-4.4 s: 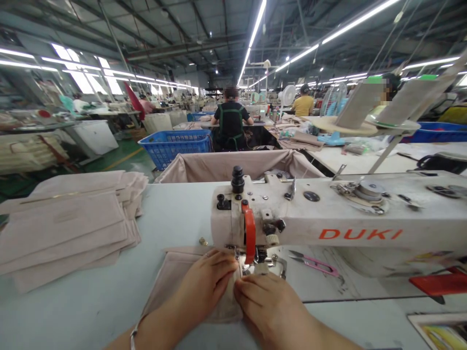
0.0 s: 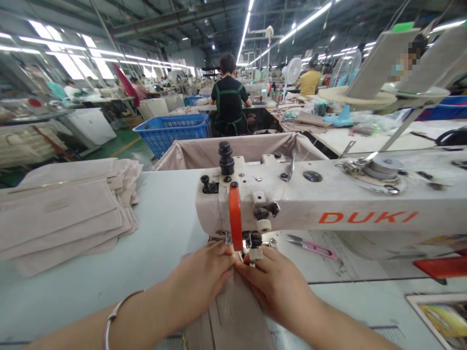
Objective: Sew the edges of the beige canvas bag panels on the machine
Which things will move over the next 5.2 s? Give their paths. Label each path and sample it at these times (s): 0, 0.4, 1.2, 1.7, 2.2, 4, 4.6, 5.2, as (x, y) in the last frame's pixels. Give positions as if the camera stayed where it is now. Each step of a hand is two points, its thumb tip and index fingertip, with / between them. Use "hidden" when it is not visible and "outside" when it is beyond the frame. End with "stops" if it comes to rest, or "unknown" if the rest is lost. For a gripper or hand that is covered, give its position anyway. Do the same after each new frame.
beige canvas bag panel: (228, 306) (215, 300) (205, 316) (207, 304) (209, 301) (209, 266) (204, 239) (205, 234)
left hand: (231, 266)/(241, 270) (222, 262)/(237, 259) unknown
right hand: (248, 273)/(237, 269) (243, 273)/(234, 269) outside outside outside unknown

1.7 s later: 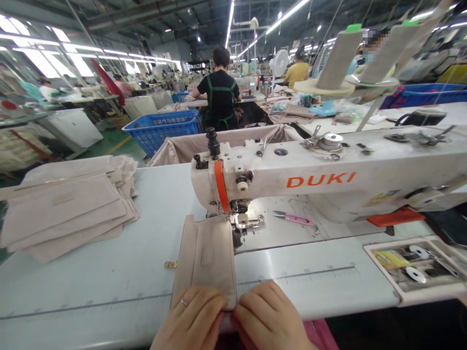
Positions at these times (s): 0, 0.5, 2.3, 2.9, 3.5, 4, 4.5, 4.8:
beige canvas bag panel: (207, 262) (208, 261) (206, 235) (200, 217) (201, 214) (197, 204) (195, 199) (185, 209)
left hand: (214, 313)/(227, 306) (229, 317)/(235, 310) (220, 268)/(234, 274) (226, 240)/(229, 243) (219, 237)/(228, 240) (221, 225)/(227, 230) (220, 219)/(223, 226) (221, 223)/(224, 227)

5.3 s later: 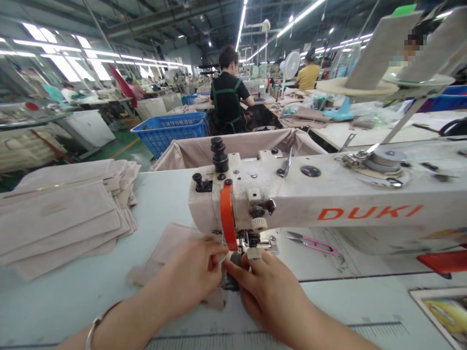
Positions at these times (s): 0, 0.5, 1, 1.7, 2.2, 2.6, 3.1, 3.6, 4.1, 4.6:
beige canvas bag panel: (175, 255) (184, 278) (185, 274) (190, 272) (189, 279) (189, 271) (190, 253) (185, 233) (183, 240) (185, 231)
left hand: (214, 265)/(222, 269) (226, 277)/(243, 264) (225, 332)/(240, 284) (229, 318)/(243, 287) (236, 322)/(242, 291) (230, 295)/(241, 281) (231, 280)/(239, 275) (225, 260)/(233, 257) (233, 260)/(238, 263) (229, 248)/(234, 250)
right hand: (245, 285)/(227, 265) (245, 294)/(236, 289) (247, 299)/(242, 297) (248, 301)/(249, 305) (252, 287)/(234, 277) (258, 278)/(243, 282) (254, 281)/(235, 268) (257, 266)/(243, 262) (248, 267)/(237, 267) (248, 251)/(240, 254)

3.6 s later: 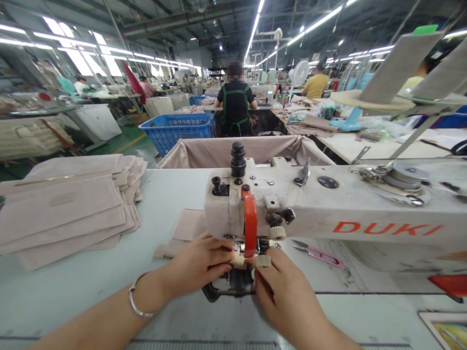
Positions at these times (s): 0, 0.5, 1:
left hand: (230, 264)/(238, 262) (237, 265)/(242, 268) (233, 253)/(238, 255)
right hand: (262, 274)/(248, 268) (252, 273)/(242, 273) (253, 257)/(244, 259)

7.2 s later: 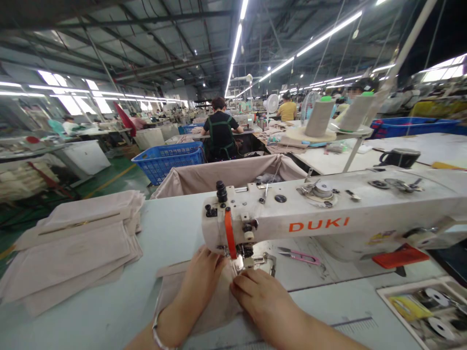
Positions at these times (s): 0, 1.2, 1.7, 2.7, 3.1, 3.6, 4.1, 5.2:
beige canvas bag panel: (196, 297) (192, 284) (193, 281) (192, 269) (189, 269) (189, 265) (188, 264) (189, 269)
pink thread snips: (301, 257) (301, 257) (301, 257) (301, 255) (294, 269) hidden hidden hidden
left hand: (225, 260)/(230, 256) (225, 271)/(235, 266) (219, 306)/(238, 286) (221, 290)/(237, 286) (223, 278)/(232, 273) (224, 272)/(234, 269) (225, 274)/(236, 273) (228, 287)/(226, 292)
right hand: (238, 297)/(230, 290) (235, 301)/(227, 286) (264, 270)/(260, 268) (272, 273)/(266, 271) (297, 263)/(293, 265) (239, 274)/(235, 276) (240, 271)/(236, 277) (276, 264)/(269, 263)

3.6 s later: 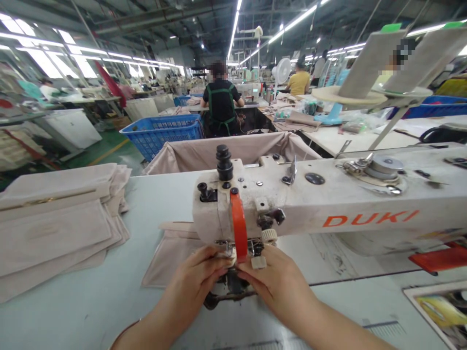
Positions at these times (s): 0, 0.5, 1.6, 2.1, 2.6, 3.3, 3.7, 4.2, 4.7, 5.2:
beige canvas bag panel: (179, 258) (177, 257) (180, 261) (184, 262) (181, 254) (182, 253) (180, 251) (181, 232) stops
left hand: (224, 266)/(236, 262) (224, 267)/(237, 267) (228, 282)/(225, 286) (224, 281)/(242, 271) (231, 272)/(240, 266) (233, 278)/(242, 278) (229, 272)/(240, 275) (226, 252)/(233, 253) (226, 249)/(234, 249) (213, 246)/(227, 248)
right hand: (243, 269)/(237, 271) (243, 267)/(238, 272) (286, 257)/(278, 256) (240, 306)/(233, 296) (246, 289)/(234, 283) (251, 293)/(243, 294) (257, 291)/(238, 283) (250, 279)/(234, 264) (249, 277)/(235, 266) (249, 279)/(238, 268)

